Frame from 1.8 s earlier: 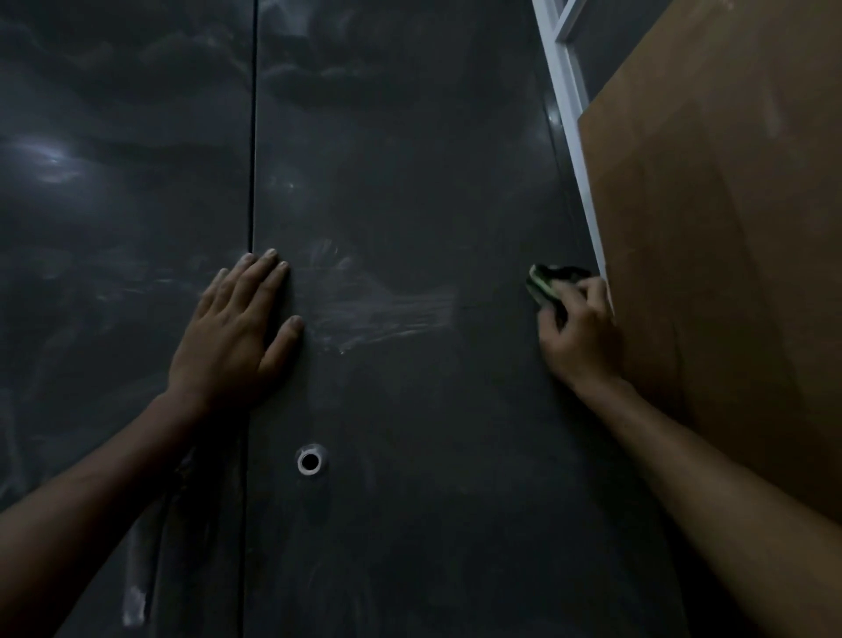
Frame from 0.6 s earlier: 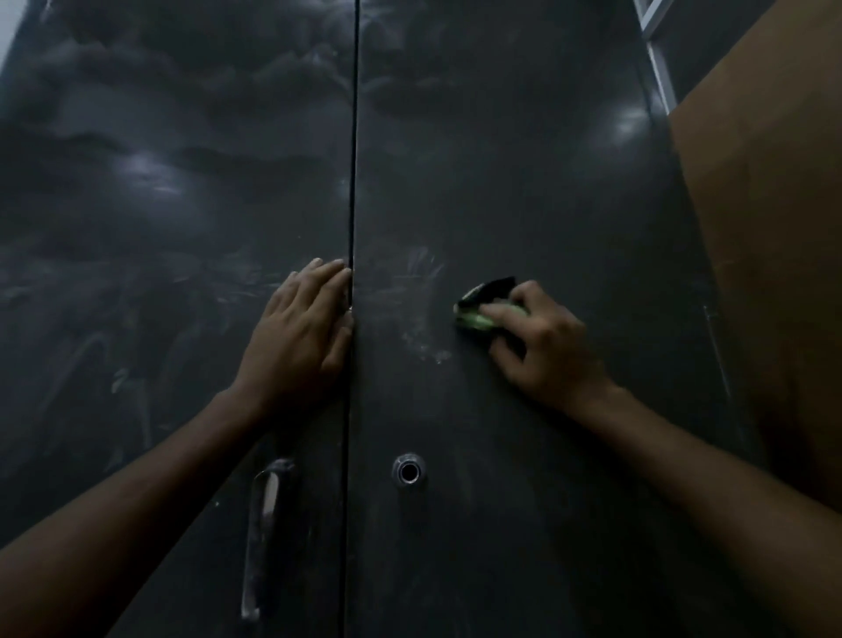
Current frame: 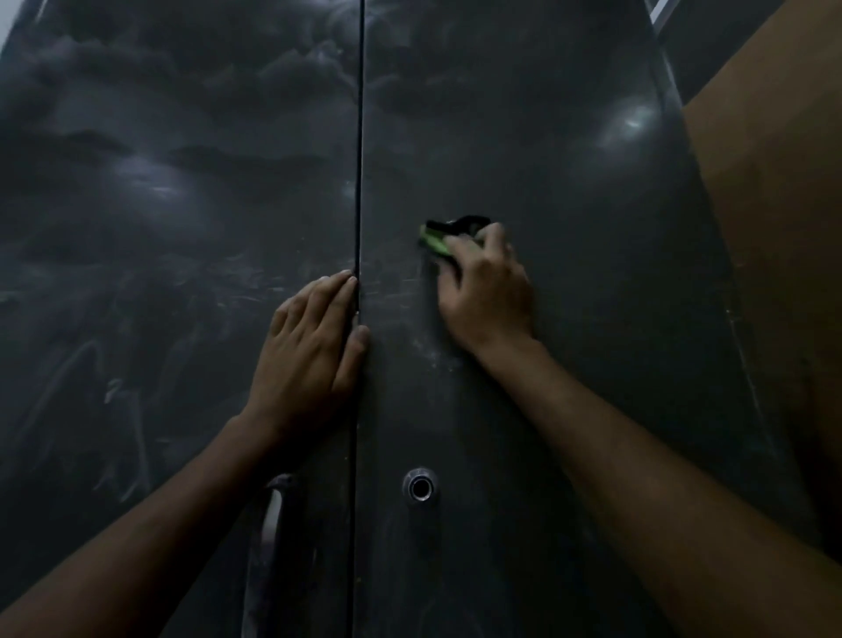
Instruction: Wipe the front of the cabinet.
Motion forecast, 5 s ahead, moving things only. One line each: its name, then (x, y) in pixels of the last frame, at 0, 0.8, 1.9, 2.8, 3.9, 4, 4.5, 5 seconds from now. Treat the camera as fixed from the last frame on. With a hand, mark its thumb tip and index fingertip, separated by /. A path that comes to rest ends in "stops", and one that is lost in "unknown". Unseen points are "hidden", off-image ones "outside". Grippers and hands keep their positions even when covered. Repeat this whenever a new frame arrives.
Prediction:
gray and green cleaning cloth: (454, 238) (426, 246) (366, 310) (402, 355) (311, 285) (317, 231) (261, 303) (212, 371)
left hand: (361, 328)/(350, 279) (292, 319)/(288, 274) (286, 326)/(286, 276) (325, 534)/(309, 481) (301, 560)/(311, 489) (299, 561)/(310, 487) (293, 554)/(305, 477) (212, 379)/(248, 374)
right hand: (443, 266)/(447, 242) (419, 272)/(421, 246) (371, 344)/(369, 318) (415, 392)/(408, 356) (323, 309)/(320, 286) (316, 257)/(326, 237) (247, 333)/(255, 311) (218, 372)/(237, 374)

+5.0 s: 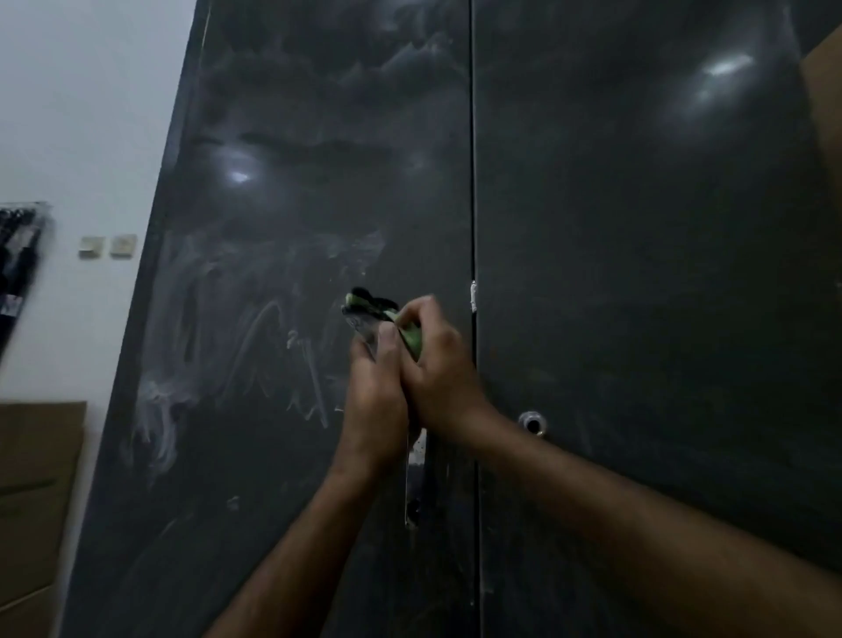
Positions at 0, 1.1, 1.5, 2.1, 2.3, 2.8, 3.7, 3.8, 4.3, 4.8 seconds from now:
gray and green cleaning cloth: (383, 324) (325, 230) (265, 270) (274, 236) (257, 328) (209, 307) (215, 418) (184, 348) (318, 322) (356, 355)
left hand: (388, 328)/(403, 328) (335, 237)/(329, 209) (265, 276)/(261, 247) (277, 245)/(274, 220) (256, 338)/(263, 305) (203, 318)/(203, 285) (212, 433)/(212, 390) (186, 360)/(172, 324) (317, 339)/(311, 301) (353, 372)/(354, 332)
right hand: (388, 325)/(399, 327) (372, 431)/(375, 406) (373, 429)/(374, 405) (375, 426)/(378, 402) (374, 427)/(378, 403) (373, 428)/(378, 405) (373, 428)/(378, 407) (373, 427)/(377, 407) (395, 415)/(393, 387) (398, 413)/(397, 381)

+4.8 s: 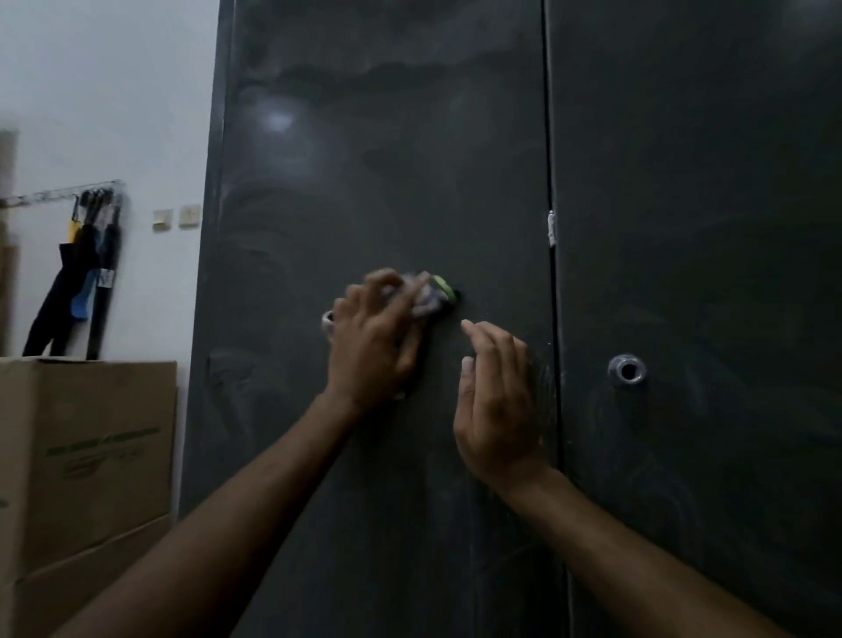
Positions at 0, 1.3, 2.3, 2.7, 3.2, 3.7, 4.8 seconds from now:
gray and green cleaning cloth: (421, 300) (600, 603) outside outside outside (601, 608) (593, 587)
left hand: (419, 318)/(418, 276) (601, 555)/(590, 527) (534, 503)/(564, 518) (521, 524)/(541, 520) (550, 537)/(565, 522) (536, 573)/(538, 571) (529, 593)/(492, 567)
right hand: (472, 357)/(469, 325) (590, 541)/(580, 522) outside/(597, 637) (613, 574)/(595, 547) (636, 587)/(612, 527) (645, 563)/(635, 561) (638, 562)/(600, 550)

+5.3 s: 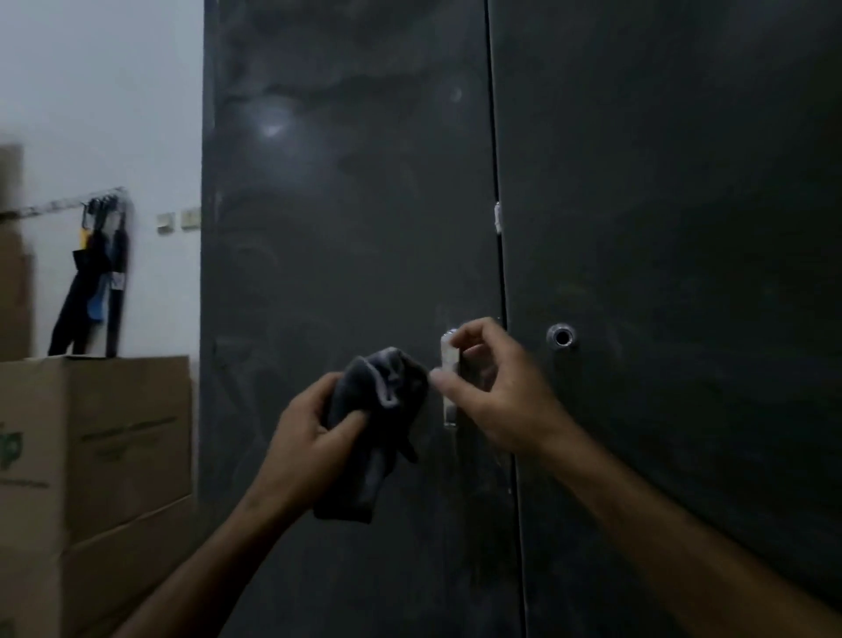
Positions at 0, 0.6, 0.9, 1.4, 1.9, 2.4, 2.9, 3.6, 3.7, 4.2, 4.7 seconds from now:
gray and green cleaning cloth: (371, 421) (310, 376) (270, 250) (343, 218) (327, 217) (413, 239) (407, 257) (459, 410) (455, 397) (475, 348) (519, 368)
left hand: (362, 406)/(374, 388) (326, 399)/(320, 354) (285, 262)/(271, 229) (361, 233)/(353, 196) (353, 232)/(342, 196) (432, 260)/(431, 223) (421, 274)/(420, 242) (475, 436)/(489, 397) (474, 425)/(484, 383) (489, 382)/(483, 333) (543, 400)/(512, 354)
right hand: (433, 374)/(448, 346) (406, 352)/(426, 324) (413, 348)/(430, 318) (429, 342)/(439, 308) (419, 357)/(421, 341) (457, 358)/(452, 339) (616, 340)/(611, 321) (605, 350)/(603, 329) (609, 351)/(607, 331) (607, 352)/(606, 331) (628, 344)/(617, 332)

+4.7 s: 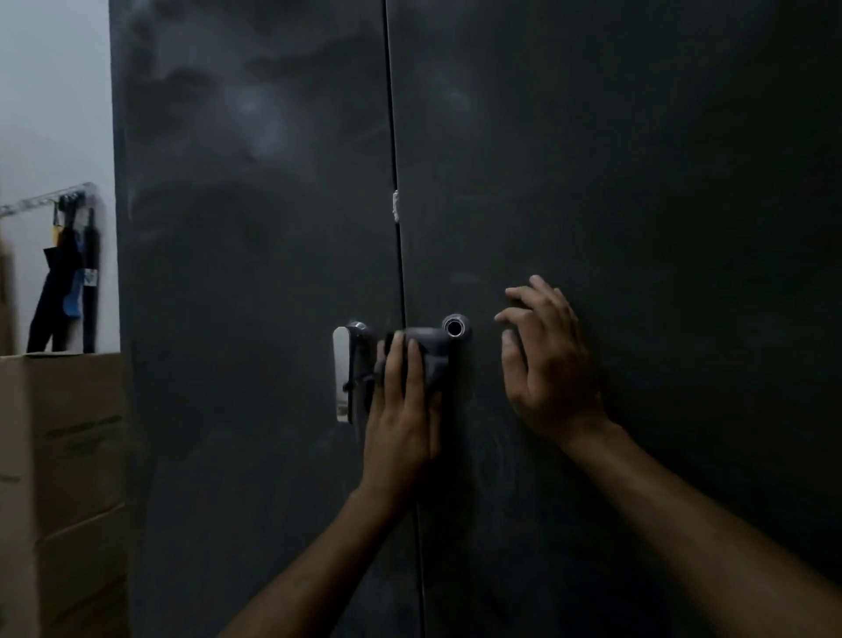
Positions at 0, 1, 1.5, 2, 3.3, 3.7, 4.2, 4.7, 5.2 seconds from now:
gray and green cleaning cloth: (414, 359) (551, 375) (612, 409) (624, 410) (812, 309) (817, 425) (752, 377) (701, 506) (685, 579)
left hand: (436, 391)/(410, 345) (550, 414)/(569, 363) (597, 451)/(632, 403) (603, 445)/(649, 406) (818, 369)/outside (800, 467)/(826, 374) (527, 390)/(535, 334) (521, 391)/(529, 346) (446, 442)/(459, 400)
right hand: (514, 333)/(506, 320) (745, 319)/(740, 285) (820, 328)/outside (824, 332)/(841, 281) outside (760, 435)/(797, 368) (733, 395)/(781, 352) (699, 525)/(706, 473) (694, 607)/(686, 547)

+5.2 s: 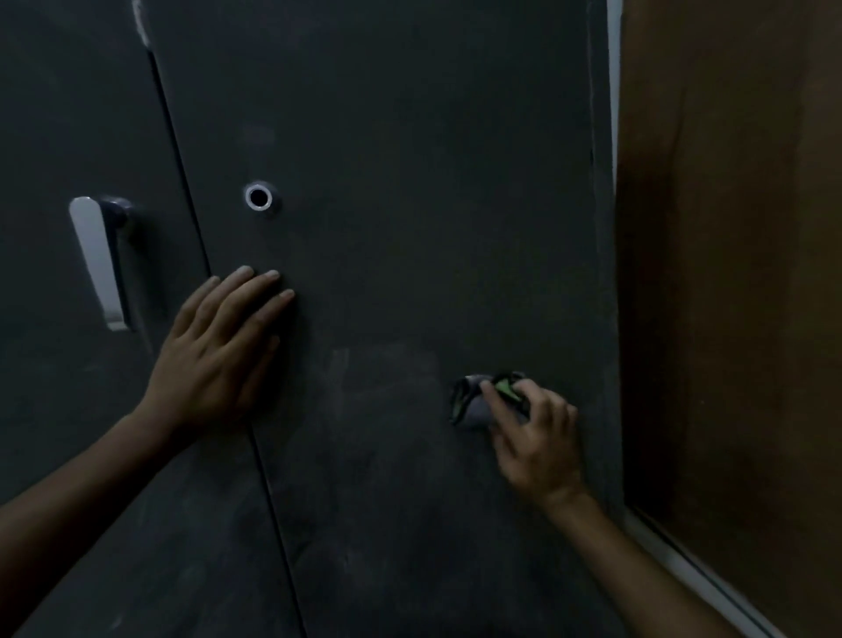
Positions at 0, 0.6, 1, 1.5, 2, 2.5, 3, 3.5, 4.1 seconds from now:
gray and green cleaning cloth: (489, 399) (561, 322) (580, 325) (581, 361) (528, 332) (392, 333) (320, 377) (307, 449) (591, 412)
left hand: (271, 332)/(279, 283) (269, 341)/(274, 289) (270, 343)/(275, 290) (270, 341)/(271, 288) (292, 354)/(275, 293) (287, 351)/(275, 294) (261, 347)/(270, 293) (267, 362)/(271, 302) (292, 370)/(271, 303)
right hand: (496, 417)/(489, 374) (557, 339)/(583, 305) (572, 348)/(604, 319) (560, 380)/(603, 359) (511, 352)/(558, 322) (401, 361)/(403, 315) (322, 400)/(321, 350) (318, 470)/(302, 430) (572, 427)/(609, 411)

